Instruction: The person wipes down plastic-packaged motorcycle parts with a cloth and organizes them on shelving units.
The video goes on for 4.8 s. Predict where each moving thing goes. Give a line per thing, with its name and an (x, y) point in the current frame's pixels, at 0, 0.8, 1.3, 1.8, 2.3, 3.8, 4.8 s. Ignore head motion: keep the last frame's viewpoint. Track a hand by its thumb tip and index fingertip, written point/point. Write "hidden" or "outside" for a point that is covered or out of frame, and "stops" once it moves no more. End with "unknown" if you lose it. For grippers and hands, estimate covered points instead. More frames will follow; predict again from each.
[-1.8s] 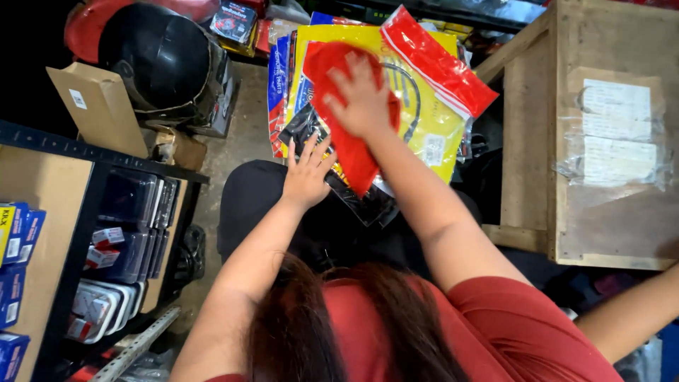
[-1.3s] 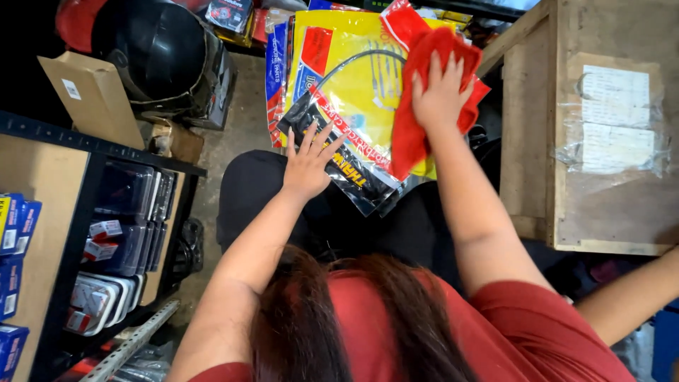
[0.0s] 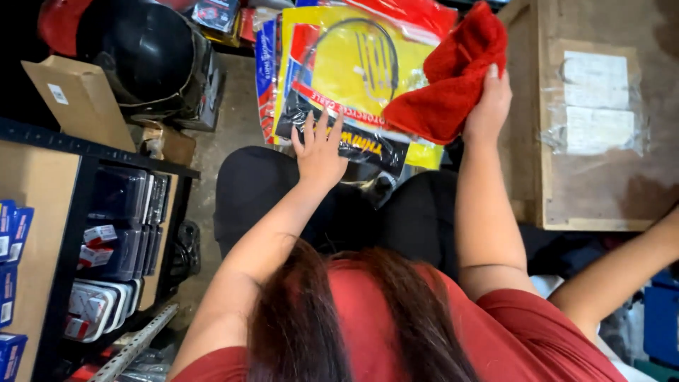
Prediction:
red cloth: (454, 76) (414, 68) (397, 117) (382, 140) (364, 135) (396, 124) (392, 168)
clear motorcycle cable packet with red and black ends: (361, 85) (363, 71) (351, 70) (355, 75) (355, 71) (363, 64) (354, 53)
left hand: (342, 160)/(344, 115) (357, 161)/(356, 124) (353, 153)/(352, 126) (333, 131)/(339, 105) (327, 124)/(337, 98) (338, 124)/(342, 98) (326, 136)/(347, 108)
right hand: (489, 73)/(483, 66) (382, 68)/(400, 42) (364, 130)/(377, 100) (372, 172)/(362, 149) (344, 166)/(331, 148) (360, 136)/(372, 109) (398, 166)/(400, 165)

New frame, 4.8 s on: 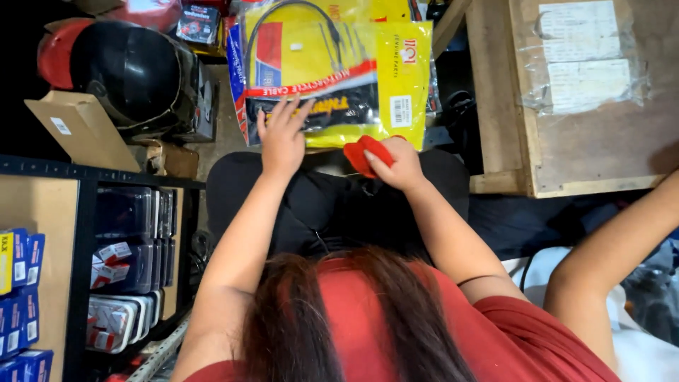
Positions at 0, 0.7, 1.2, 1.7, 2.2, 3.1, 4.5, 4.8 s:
red cloth: (366, 155) (332, 152) (362, 216) (416, 62) (373, 30) (321, 112) (409, 91) (400, 96)
clear motorcycle cable packet with red and black ends: (308, 45) (249, 64) (332, 92) (331, 94) (341, 103) stops
left hand: (296, 132)/(311, 101) (241, 148)/(237, 122) (285, 178)/(304, 149) (275, 177)/(292, 154) (276, 175)/(295, 156) (294, 181)/(310, 162) stops
right hand: (371, 152)/(374, 150) (334, 156)/(335, 137) (350, 205)/(340, 194) (438, 67)/(427, 55) (323, 43)/(336, 13) (299, 123)/(292, 106) (401, 67)/(405, 65) (387, 77)/(390, 74)

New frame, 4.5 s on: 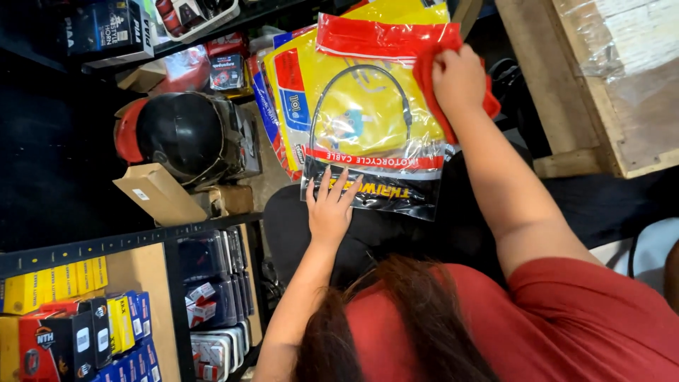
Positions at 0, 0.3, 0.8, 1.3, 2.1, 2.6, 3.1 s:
red cloth: (448, 85) (438, 94) (357, 69) (356, 64) (407, 65) (434, 105) (412, 96)
right hand: (434, 64)/(437, 61) (420, 80)/(423, 76) (335, 63)/(338, 61) (338, 55)/(340, 44) (386, 68)/(391, 45) (414, 110)/(421, 87) (386, 102)/(395, 78)

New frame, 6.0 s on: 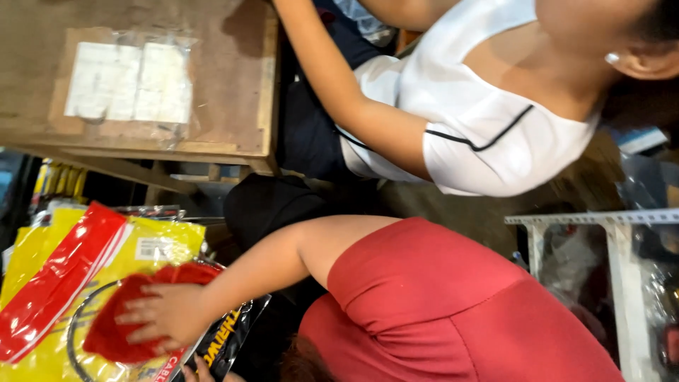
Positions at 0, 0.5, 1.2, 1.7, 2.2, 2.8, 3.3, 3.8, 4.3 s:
red cloth: (149, 311) (84, 317) outside (17, 365) (107, 381) (52, 306) outside (29, 359) (150, 337)
clear motorcycle cable packet with red and black ends: hidden (111, 352) (119, 355) (126, 365) (114, 370) (102, 376) (111, 378) (115, 375) (106, 375)
right hand: (160, 351)/(132, 340) (83, 363)/(55, 340) outside outside outside (47, 345)/(16, 322) outside outside (153, 372)/(118, 350)

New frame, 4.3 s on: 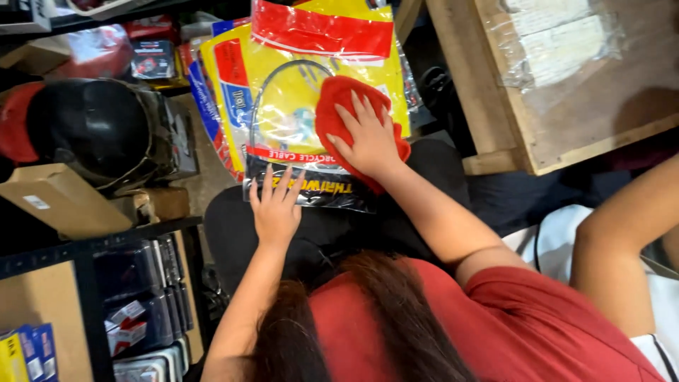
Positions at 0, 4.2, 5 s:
red cloth: (359, 125) (473, 193) (415, 128)
right hand: (332, 141)/(340, 105) (483, 182)/(461, 184) (409, 96)/(396, 93)

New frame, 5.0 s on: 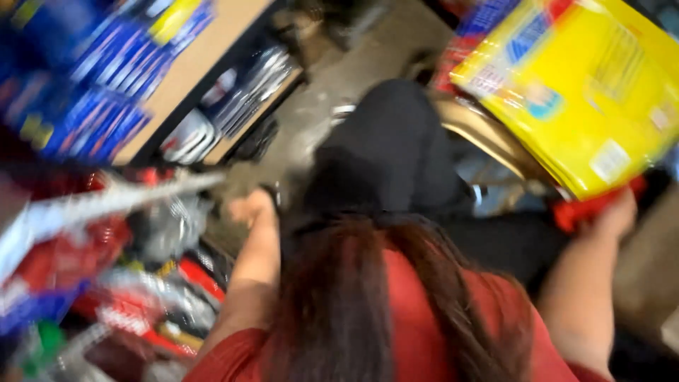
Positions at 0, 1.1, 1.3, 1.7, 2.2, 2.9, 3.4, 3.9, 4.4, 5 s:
red cloth: (592, 208) (592, 87) (594, 88) (596, 93) (522, 68) (631, 90) (626, 86) (509, 43) (611, 66) (581, 61)
yellow parts packet with cartoon mascot: (578, 85) (530, 68) (531, 69) (532, 72) (542, 68) (539, 66) (539, 64) (552, 65) (546, 66) (548, 58)
left hand: (235, 206)/(233, 211) (472, 99)/(489, 65) (474, 93)/(482, 47) (463, 70)/(453, 43) (457, 72)/(457, 49) (458, 75)/(475, 64) (468, 80)/(484, 62) (470, 77)/(478, 65) (473, 78)/(484, 62) (476, 72)/(483, 59)
right hand: (628, 182)/(616, 168) (551, 65)/(578, 45) (552, 66)/(579, 45) (555, 64)/(592, 46) (481, 68)/(498, 40) (605, 54)/(642, 40) (596, 50)/(632, 34) (467, 46)/(474, 20) (579, 36)/(611, 23) (546, 48)/(559, 29)

